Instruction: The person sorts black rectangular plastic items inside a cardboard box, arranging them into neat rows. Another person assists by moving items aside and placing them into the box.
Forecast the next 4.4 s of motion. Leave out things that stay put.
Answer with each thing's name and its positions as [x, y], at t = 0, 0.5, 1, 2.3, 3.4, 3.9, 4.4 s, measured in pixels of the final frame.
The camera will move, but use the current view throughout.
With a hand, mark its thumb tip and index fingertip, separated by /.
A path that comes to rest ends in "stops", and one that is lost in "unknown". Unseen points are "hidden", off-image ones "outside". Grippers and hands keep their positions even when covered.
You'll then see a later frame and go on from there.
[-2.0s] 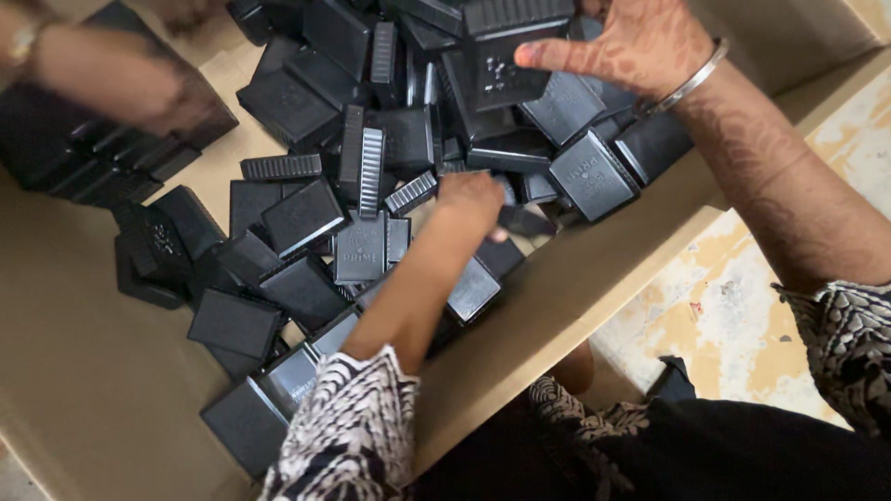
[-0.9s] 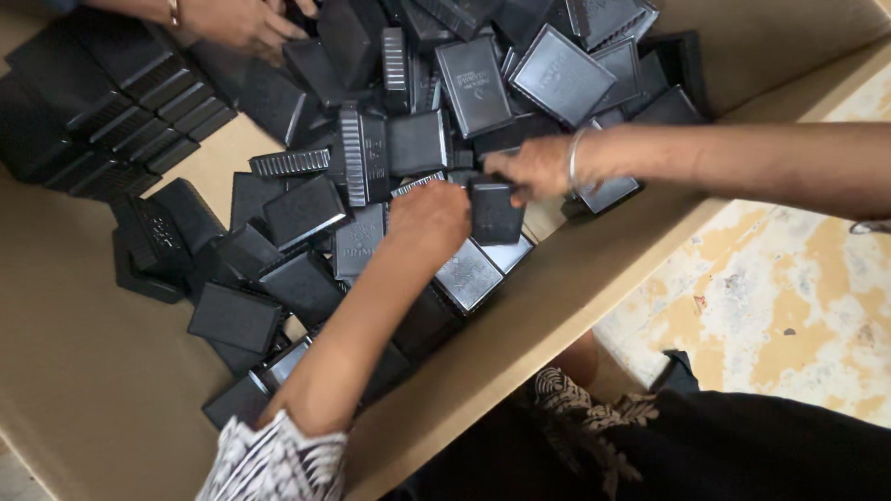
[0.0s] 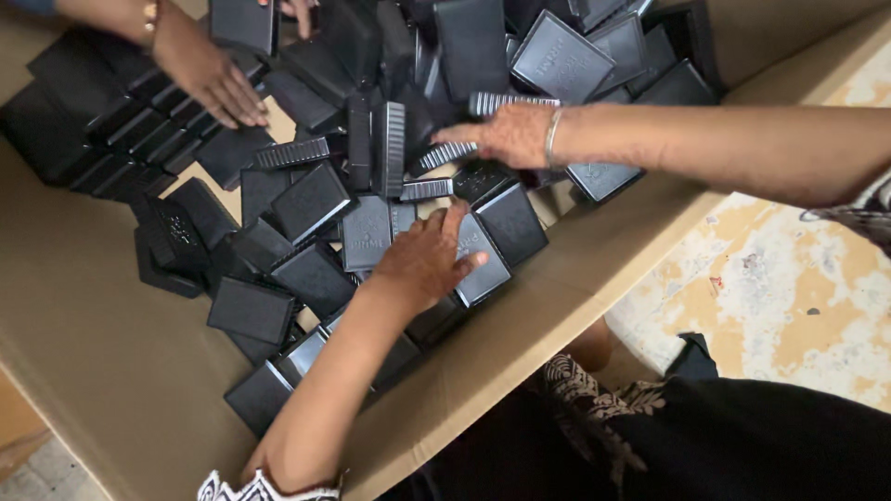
black plastic case: hidden hidden [507, 168] [510, 229] [506, 219] [547, 191] hidden
left hand: [484, 257]/[461, 202] [522, 252]/[489, 195] [494, 187]/[443, 137] [464, 259]/[438, 173] [452, 189]/[444, 208] [444, 241]/[417, 249] [501, 154]/[501, 132]
right hand: [488, 167]/[440, 145] [503, 170]/[472, 168] [520, 151]/[518, 136] [504, 202]/[494, 187] [540, 173]/[506, 159] [535, 189]/[498, 175] [524, 190]/[499, 179]

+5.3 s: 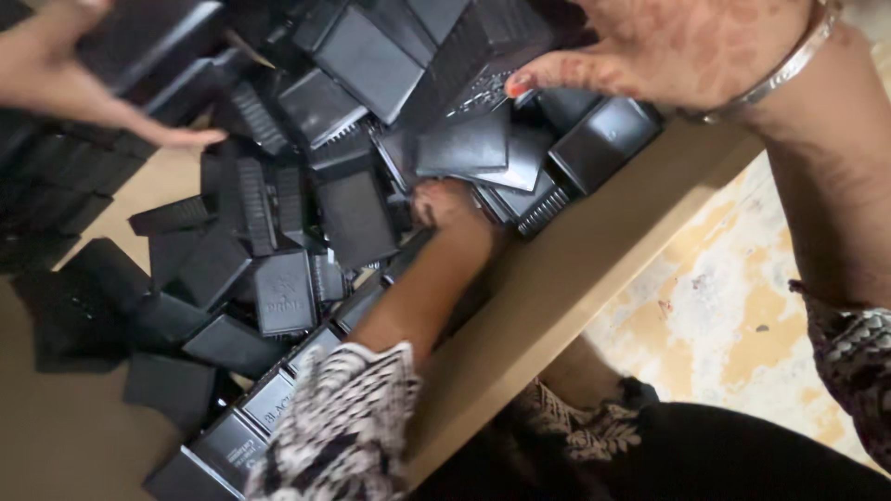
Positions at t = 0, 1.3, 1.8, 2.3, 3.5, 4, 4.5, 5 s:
black ribbed plastic case: [476, 81] [556, 65] hidden hidden [560, 47] [519, 60] [494, 200] [477, 240]
black plastic case: [462, 143] [443, 172] [479, 247] [477, 229] [454, 195] [479, 246] hidden hidden
left hand: [466, 218]/[450, 194] [427, 152]/[420, 124] [475, 221]/[467, 186] [472, 246]/[472, 171] [465, 198]/[462, 166] [488, 219]/[473, 199] [438, 211]/[440, 195] [425, 194]/[438, 172]
right hand: [559, 83]/[559, 57] [578, 98]/[597, 89] unknown

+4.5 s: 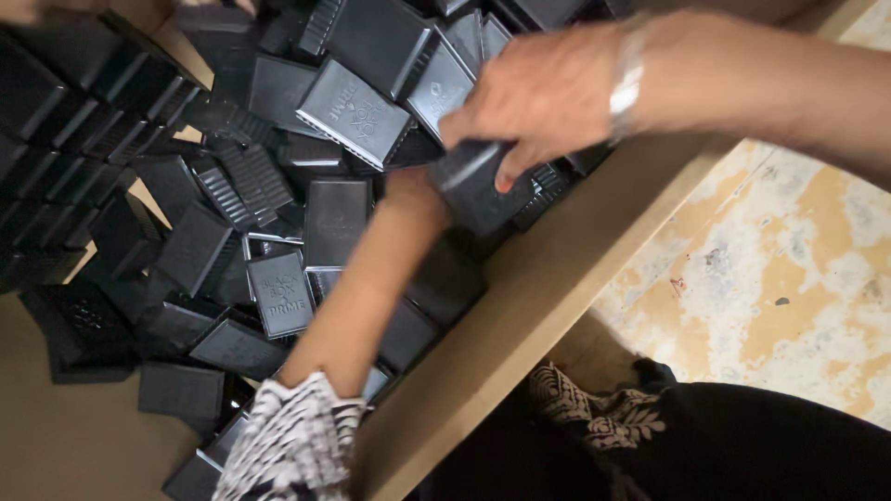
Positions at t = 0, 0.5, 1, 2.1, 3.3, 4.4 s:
black ribbed plastic case: [480, 184] [479, 230] [477, 221] [467, 228] hidden hidden
left hand: [441, 202]/[441, 186] [421, 185]/[433, 161] [393, 240]/[396, 211] [373, 233]/[376, 209] [379, 237]/[382, 210] [418, 233]/[412, 211]
right hand: [523, 177]/[508, 134] [479, 198]/[478, 192] [564, 171]/[479, 168] [474, 202]/[409, 224] [538, 170]/[494, 169] [510, 227]/[486, 171]

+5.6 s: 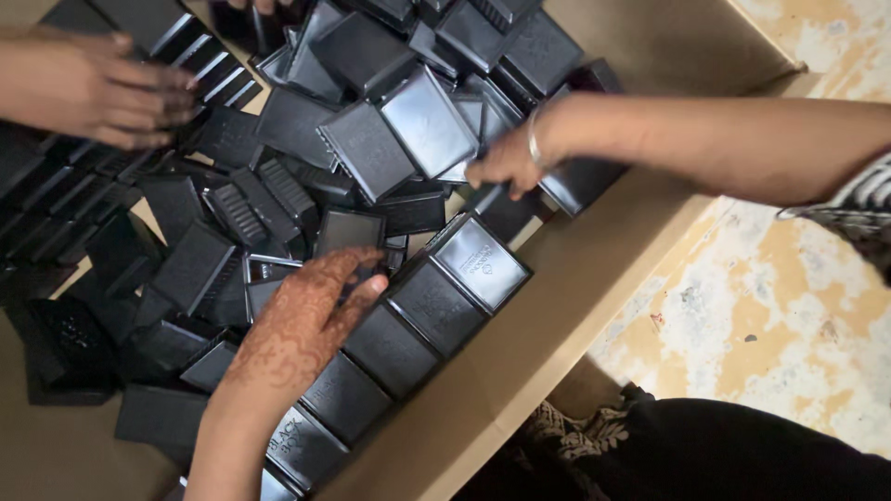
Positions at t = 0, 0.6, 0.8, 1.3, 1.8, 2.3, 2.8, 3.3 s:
left hand: [380, 286]/[373, 258] [377, 285]/[370, 258] [374, 281]/[363, 255] [363, 287]/[353, 262] [363, 293]/[353, 264] [370, 291]/[357, 264] [371, 292]/[360, 265] [363, 295]/[349, 263]
right hand: [519, 200]/[482, 183] [491, 191]/[463, 191] [496, 189]/[477, 190] [494, 143]/[497, 144] [506, 184]/[508, 150] [510, 225]/[495, 155] [552, 215]/[553, 170] [567, 210]/[523, 171]

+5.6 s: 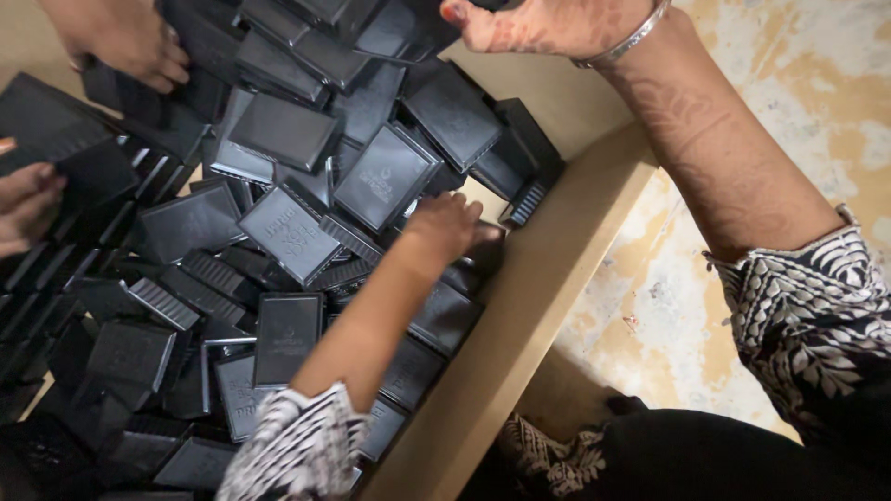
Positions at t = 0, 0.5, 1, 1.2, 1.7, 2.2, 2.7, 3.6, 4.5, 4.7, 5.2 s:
black embossed plastic case: [411, 28] [410, 37] [410, 47] [420, 65] [467, 251] stops
left hand: [496, 233]/[472, 210] [511, 232]/[472, 222] [497, 241]/[484, 222] [510, 243]/[525, 188] [379, 416]/[371, 349] [380, 412]/[375, 353] [375, 416]/[368, 359] [406, 450]/[382, 358] [383, 433]/[368, 359] [382, 428]/[368, 357] [381, 418]/[364, 347]

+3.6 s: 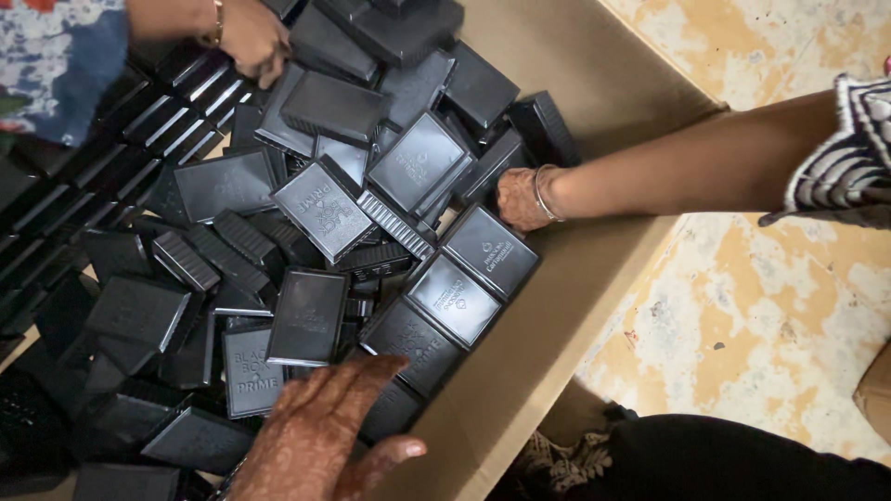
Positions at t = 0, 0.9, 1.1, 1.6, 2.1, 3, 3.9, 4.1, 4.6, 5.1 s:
black plastic case: hidden hidden hidden hidden hidden [491, 192] [472, 185] [474, 172] [519, 214] [523, 205]
left hand: [413, 443]/[393, 349] [389, 424]/[378, 349] [389, 419]/[379, 347] [390, 408]/[377, 336] [374, 410]/[372, 348] [450, 397]/[450, 328] [432, 391]/[419, 329] [433, 398]/[425, 329] [419, 396]/[414, 334] [410, 396]/[406, 336]
right hand: [523, 218]/[501, 210] [499, 186]/[500, 181] [494, 187]/[496, 184] [507, 168]/[504, 167] [534, 223]/[544, 202] [534, 214]/[497, 156] [559, 198]/[543, 154] [554, 212]/[544, 161] [464, 216]/[456, 159] [521, 192]/[475, 190]

